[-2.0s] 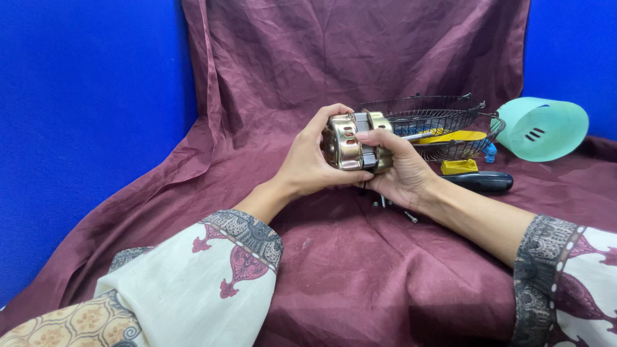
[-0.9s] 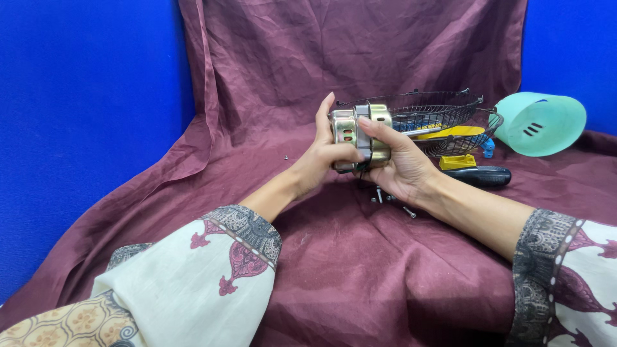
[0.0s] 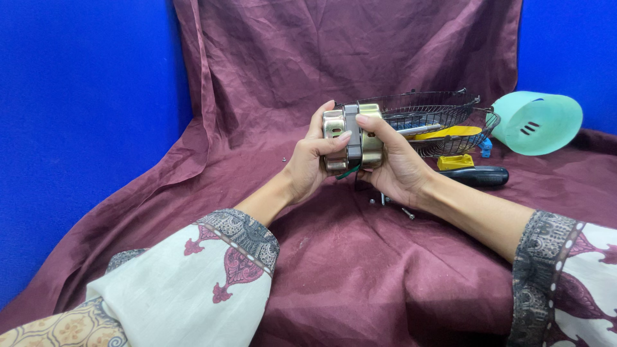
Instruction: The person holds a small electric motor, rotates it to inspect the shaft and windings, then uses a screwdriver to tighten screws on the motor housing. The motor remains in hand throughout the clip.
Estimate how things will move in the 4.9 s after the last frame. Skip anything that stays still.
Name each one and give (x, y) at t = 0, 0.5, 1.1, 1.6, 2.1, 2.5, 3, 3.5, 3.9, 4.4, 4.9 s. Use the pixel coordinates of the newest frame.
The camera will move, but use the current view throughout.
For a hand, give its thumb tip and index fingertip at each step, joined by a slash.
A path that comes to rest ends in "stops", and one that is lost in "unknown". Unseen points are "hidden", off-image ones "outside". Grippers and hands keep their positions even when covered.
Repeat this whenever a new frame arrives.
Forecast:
small brass-colored electric motor: (353, 137) (355, 139) (355, 137) (375, 127) (372, 126) (371, 126) (371, 127) (371, 127) (371, 128) (366, 129) (363, 129)
left hand: (346, 132)/(333, 98) (350, 127)/(338, 98) (345, 124)/(327, 101) (368, 116)/(348, 93) (364, 114)/(357, 93) (362, 113)/(359, 97) (360, 111)/(361, 101) (365, 116)/(354, 96) (364, 120)/(352, 97) (365, 119)/(347, 95) (383, 146)/(349, 93)
right hand: (364, 118)/(342, 123) (371, 115)/(349, 119) (362, 119)/(342, 123) (384, 116)/(362, 116) (380, 115)/(362, 115) (376, 119)/(361, 119) (375, 120)/(363, 117) (392, 98)/(363, 110) (390, 100)/(366, 109) (387, 104)/(363, 114) (398, 99)/(359, 113)

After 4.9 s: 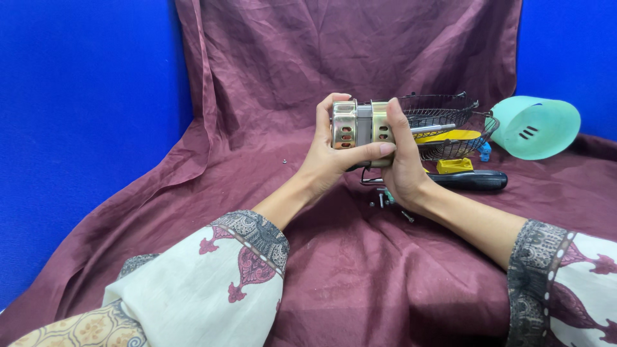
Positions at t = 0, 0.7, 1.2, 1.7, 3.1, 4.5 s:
small brass-colored electric motor: (363, 133) (377, 132) (368, 133) (364, 136) (314, 139) (350, 142)
left hand: (383, 150)/(349, 98) (359, 110)/(358, 89) (373, 123)/(339, 94) (381, 143)/(358, 112) (309, 121)/(323, 125) (363, 169)/(341, 106)
right hand: (398, 104)/(359, 117) (389, 114)/(363, 113) (409, 101)/(356, 113) (406, 99)/(360, 121) (374, 172)/(366, 174) (382, 105)/(341, 149)

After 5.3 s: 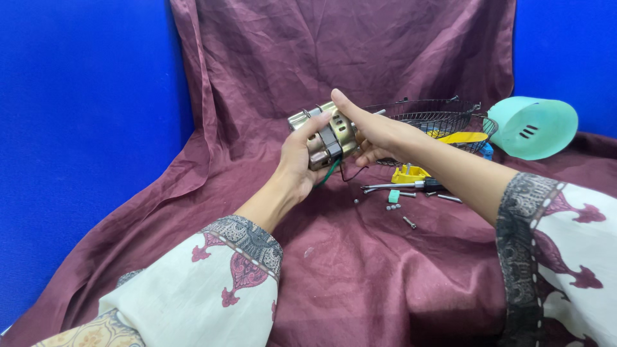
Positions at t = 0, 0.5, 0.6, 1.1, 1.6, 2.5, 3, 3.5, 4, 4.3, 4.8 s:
small brass-colored electric motor: (324, 136) (323, 143) (325, 144) (337, 135) (332, 121) (321, 120) (320, 117) (335, 135) (337, 144) (338, 148) (340, 151)
left hand: (323, 114)/(334, 120) (299, 124)/(339, 132) (299, 120)/(343, 137) (324, 108)/(293, 122) (340, 115)/(319, 95) (333, 122)/(298, 94) (305, 100)/(330, 102) (317, 109)/(346, 121) (317, 111)/(348, 132) (315, 121)/(344, 141) (319, 125)/(347, 138)
right hand: (341, 93)/(339, 146) (324, 108)/(325, 140) (321, 112)/(325, 144) (344, 97)/(326, 127) (358, 80)/(321, 108) (343, 79)/(308, 108) (334, 108)/(321, 102) (360, 145)/(338, 93) (356, 149)/(338, 106) (350, 143)/(338, 111) (354, 154)/(336, 115)

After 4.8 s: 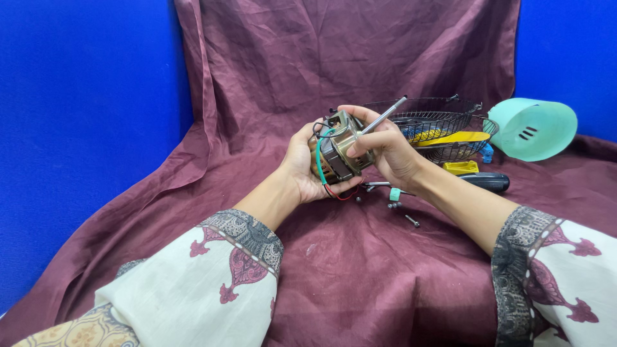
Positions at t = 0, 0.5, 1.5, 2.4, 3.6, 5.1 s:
small brass-colored electric motor: (341, 147) (339, 145) (345, 140) (345, 139) (348, 138) (349, 128)
left hand: (320, 119)/(349, 134) (312, 114)/(351, 141) (319, 114)/(359, 142) (321, 116)/(351, 140) (328, 115)/(352, 138) (318, 106)/(355, 125)
right hand: (355, 150)/(338, 110) (345, 154)/(342, 107) (344, 174)/(348, 108) (347, 154)/(353, 104) (345, 157)/(353, 107) (344, 153)/(361, 94)

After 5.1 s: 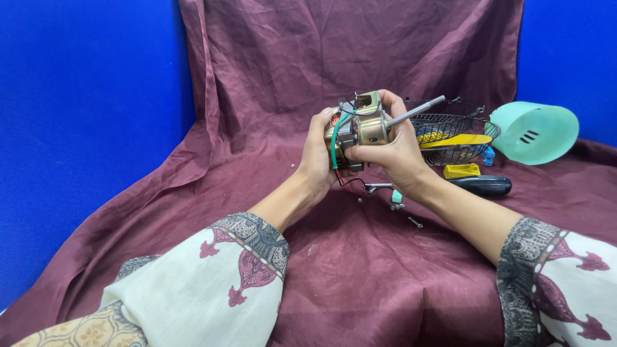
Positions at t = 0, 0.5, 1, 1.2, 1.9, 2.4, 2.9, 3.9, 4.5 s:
small brass-colored electric motor: (356, 130) (359, 127) (355, 132) (356, 130) (356, 137) (350, 144) (346, 154) stops
left hand: (326, 107)/(361, 126) (330, 103)/(365, 124) (325, 111)/(359, 123) (322, 107)/(357, 129) (335, 115)/(366, 137) (338, 116)/(372, 135) (333, 131)/(365, 144) (334, 130)/(358, 141) (333, 128)/(353, 137)
right hand: (350, 155)/(368, 96) (350, 152)/(372, 92) (349, 157)/(365, 97) (352, 152)/(370, 96) (349, 161)/(362, 105) (348, 169)/(357, 107) (346, 166)/(356, 116) (350, 176)/(347, 116) (350, 164)/(350, 117)

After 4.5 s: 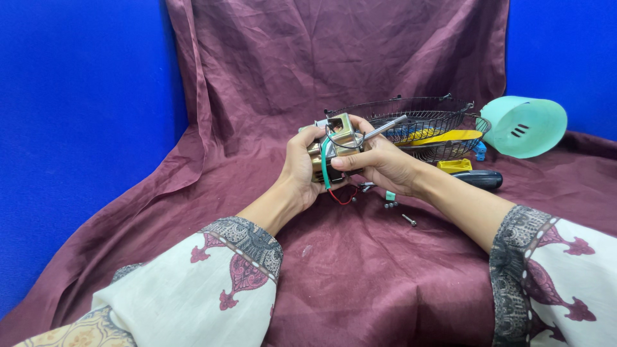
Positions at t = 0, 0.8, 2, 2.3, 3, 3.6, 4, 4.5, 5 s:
small brass-colored electric motor: (335, 149) (335, 151) (336, 150) (336, 151) (333, 151) (337, 148) (338, 145) (340, 146) (342, 138)
left hand: (320, 127)/(341, 136) (322, 127)/(341, 136) (323, 126)/(343, 134) (324, 125)/(343, 134) (322, 126)/(345, 134) (321, 118)/(353, 128) (321, 116)/(351, 129) (321, 119)/(343, 136) (313, 117)/(345, 127)
right hand: (338, 163)/(337, 116) (345, 159)/(334, 126) (353, 154)/(339, 118) (353, 155)/(338, 122) (351, 158)/(337, 128) (338, 168)/(328, 135) (340, 165)/(339, 119) (341, 164)/(335, 127) (346, 156)/(355, 113)

